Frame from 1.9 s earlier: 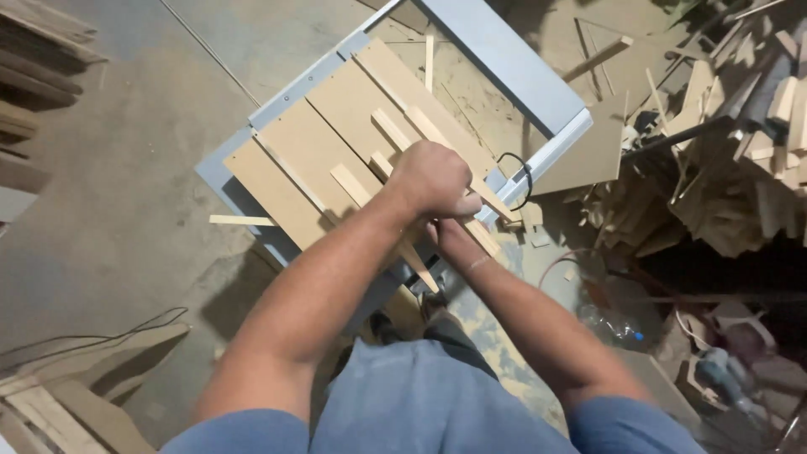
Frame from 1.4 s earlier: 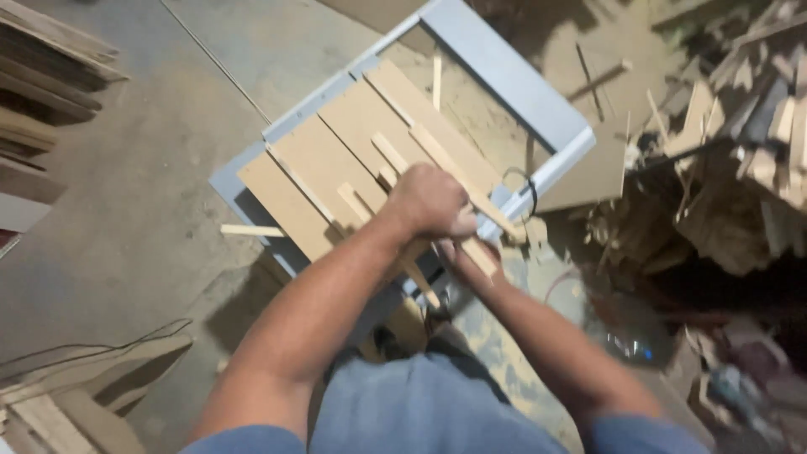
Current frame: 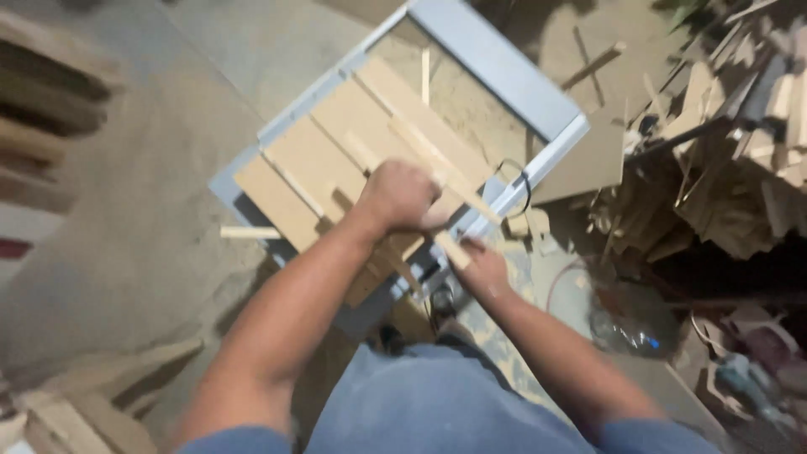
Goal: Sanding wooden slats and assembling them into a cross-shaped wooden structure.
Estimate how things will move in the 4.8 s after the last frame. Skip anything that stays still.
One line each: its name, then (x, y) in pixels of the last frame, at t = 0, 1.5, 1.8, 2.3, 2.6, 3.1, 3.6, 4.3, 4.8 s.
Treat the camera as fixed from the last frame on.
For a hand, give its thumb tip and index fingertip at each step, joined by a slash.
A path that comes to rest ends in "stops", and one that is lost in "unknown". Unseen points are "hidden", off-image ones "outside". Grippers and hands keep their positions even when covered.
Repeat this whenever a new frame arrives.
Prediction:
cross-shaped wooden slat structure: (410, 208) (441, 185) (437, 206) (436, 204) (437, 203) (435, 201) (436, 210) stops
gray-white sandpaper sheet: hidden (538, 245) (506, 264) (468, 242) (462, 234) (451, 222) (488, 248) (465, 258) (445, 244)
left hand: (441, 201)/(428, 206) (461, 204)/(429, 196) (478, 192)/(436, 195) (492, 191)/(449, 190) (483, 193)/(453, 190) (478, 189)/(453, 188) (488, 223)/(451, 200) (497, 218)/(453, 200) (495, 215)/(453, 197)
right hand: (453, 259)/(455, 251) (538, 229)/(539, 231) (494, 247)/(505, 249) (460, 231)/(471, 242) (464, 224)/(471, 235) (447, 207)/(455, 213) (489, 242)/(488, 233) (471, 262)/(463, 250) (447, 244)/(437, 235)

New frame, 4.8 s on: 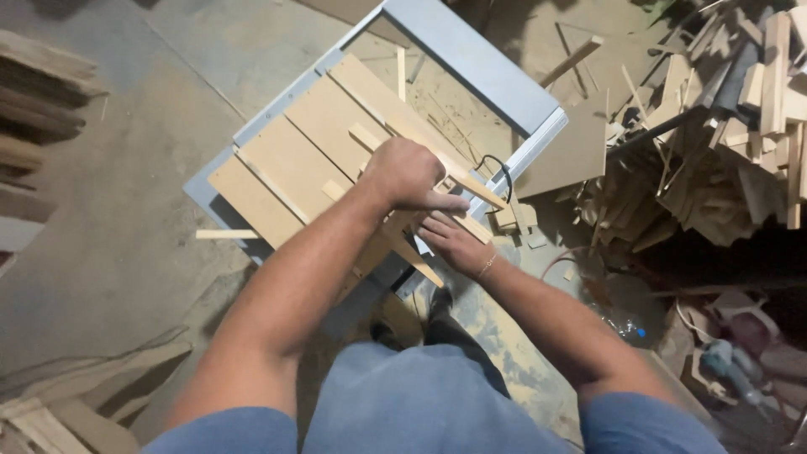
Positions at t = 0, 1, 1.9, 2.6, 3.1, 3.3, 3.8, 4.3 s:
cross-shaped wooden slat structure: (412, 202) (421, 197) (411, 207) (433, 194) stops
gray-white sandpaper sheet: (422, 240) (429, 244) (491, 247) (451, 252) (438, 238) (447, 245) (441, 243) (453, 254)
left hand: (467, 208)/(426, 191) (465, 205)/(424, 186) (407, 215)/(398, 211) (483, 177)/(442, 177) (473, 180)/(443, 177) (474, 179)/(442, 179) (473, 182)/(436, 179) (470, 187)/(440, 182)
right hand: (424, 240)/(414, 231) (447, 256)/(426, 240) (506, 245)/(482, 237) (468, 262)/(447, 249) (452, 239)/(435, 229) (468, 254)/(448, 243) (460, 252)/(441, 236) (470, 261)/(451, 252)

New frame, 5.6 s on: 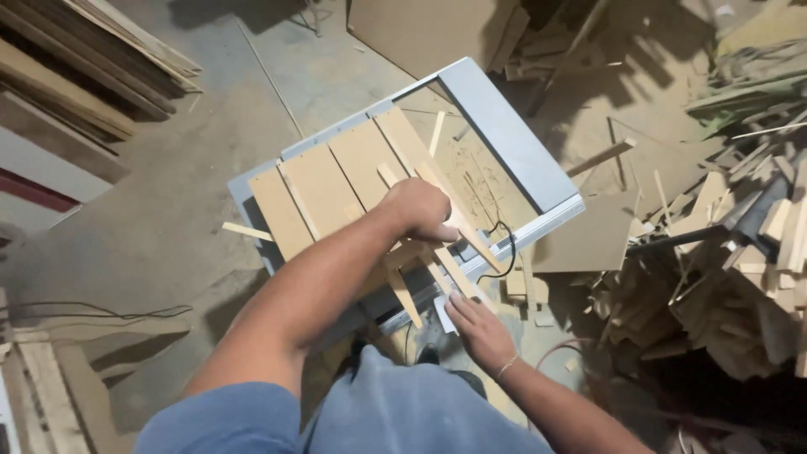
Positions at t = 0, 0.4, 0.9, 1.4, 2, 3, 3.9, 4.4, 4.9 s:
cross-shaped wooden slat structure: (422, 242) (422, 241) (420, 227) (402, 244) (409, 236) (413, 258) (413, 253) (399, 223) (374, 221)
gray-white sandpaper sheet: (446, 313) (480, 346) (486, 251) (454, 285) (414, 277) (431, 319) (435, 316) (532, 385) (478, 310)
left hand: (462, 237)/(433, 228) (451, 225)/(427, 229) (414, 264)/(398, 254) (409, 233)/(402, 228) (454, 216)/(423, 218) (449, 260)/(423, 251) (450, 278)/(421, 249) (398, 208)/(401, 199) (378, 210)/(374, 195)
right hand: (459, 326)/(445, 306) (488, 337)/(477, 335) (493, 263)/(486, 245) (459, 305)/(447, 280) (426, 289)/(417, 275) (442, 330)/(429, 312) (448, 332)/(434, 312) (542, 380)/(540, 395) (488, 326)/(490, 320)

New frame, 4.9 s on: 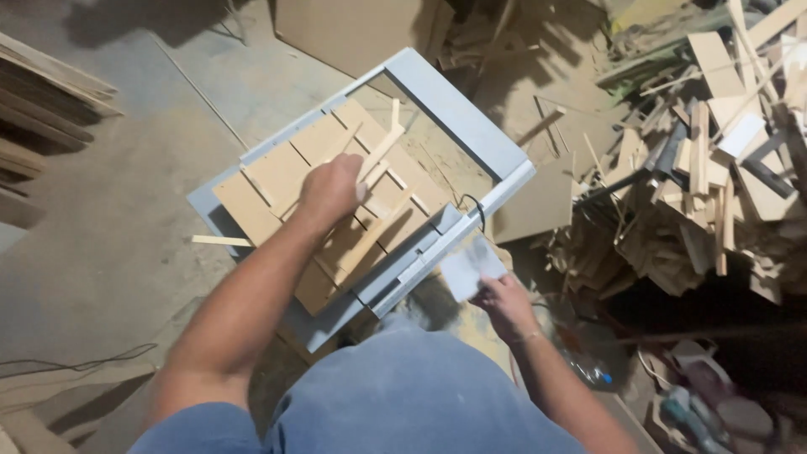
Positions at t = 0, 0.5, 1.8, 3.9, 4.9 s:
cross-shaped wooden slat structure: (356, 208) (336, 190) (338, 179) stops
gray-white sandpaper sheet: (470, 269) (426, 254) (353, 286) (323, 296) (378, 298)
left hand: (367, 190)/(360, 177) (306, 165)/(302, 165) (326, 276)/(330, 279) outside (377, 283)/(383, 302)
right hand: (482, 281)/(482, 276) (431, 254)/(433, 258) (361, 245)/(373, 255) (351, 298)/(326, 283) (382, 290)/(390, 284)

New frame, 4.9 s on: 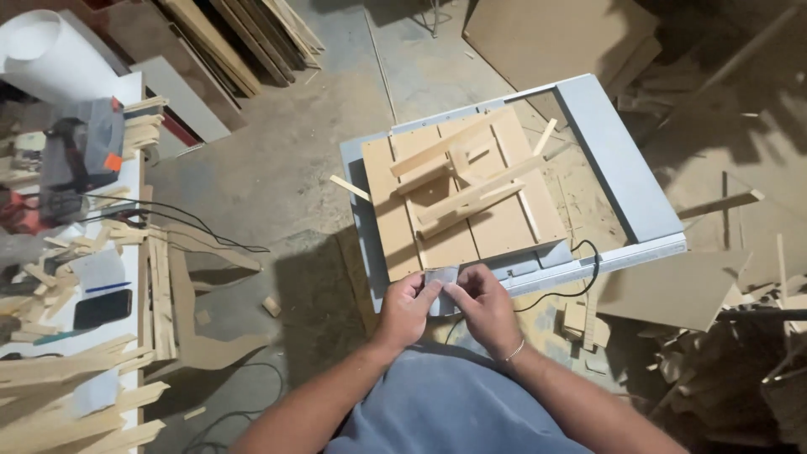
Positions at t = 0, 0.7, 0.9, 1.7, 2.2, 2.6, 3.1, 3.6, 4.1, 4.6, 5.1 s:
cross-shaped wooden slat structure: (462, 174) (462, 174) (462, 174) (472, 194) (473, 216) stops
gray-white sandpaper sheet: (440, 290) (502, 288) (516, 288) (544, 277) (532, 218) (497, 236) (537, 225) (517, 223) (487, 234) (491, 208) (500, 197)
left hand: (444, 276)/(442, 295) (498, 268)/(491, 279) (511, 271)/(492, 291) (474, 159)/(466, 147) (484, 193)/(487, 186) (482, 177)/(482, 174) (476, 180)/(480, 178) (488, 183)/(483, 179) (497, 173)/(483, 178) (499, 165)/(485, 176) (487, 177)/(486, 180)
right hand: (447, 286)/(457, 284) (499, 282)/(486, 281) (518, 278)/(501, 285) (555, 266)/(557, 267) (523, 233)/(519, 218) (500, 243)/(493, 229) (533, 245)/(529, 224) (441, 295)/(433, 279) (476, 251)/(475, 238) (476, 232)/(471, 217) (479, 222)/(478, 215)

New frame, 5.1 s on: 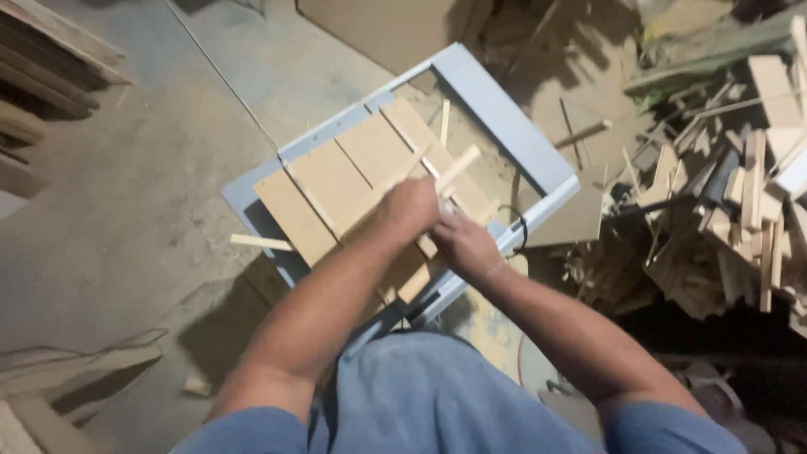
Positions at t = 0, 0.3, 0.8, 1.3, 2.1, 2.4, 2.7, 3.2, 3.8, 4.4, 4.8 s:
cross-shaped wooden slat structure: (414, 224) (416, 226) (417, 220) (418, 224) (418, 216) (406, 204) (400, 202) stops
gray-white sandpaper sheet: (446, 208) (449, 210) (441, 251) (424, 265) (409, 280) (452, 195) (477, 170) (439, 211) (432, 200) (412, 221) (387, 258)
left hand: (436, 197)/(431, 197) (435, 199)/(432, 200) (431, 201)/(428, 196) (432, 196)/(428, 190) (424, 198)/(406, 188) (422, 187)/(388, 175) (415, 183)/(381, 172) (416, 182)/(383, 172) (402, 175)/(382, 172) stops
right hand: (434, 241)/(430, 233) (434, 237)/(430, 233) (441, 260)/(433, 245) (424, 286)/(417, 270) (412, 309)/(398, 293) (440, 209)/(438, 192) (471, 189)/(470, 170) (434, 231)/(433, 211) (431, 219)/(415, 199) (407, 247)/(403, 227) (389, 287)/(378, 272)

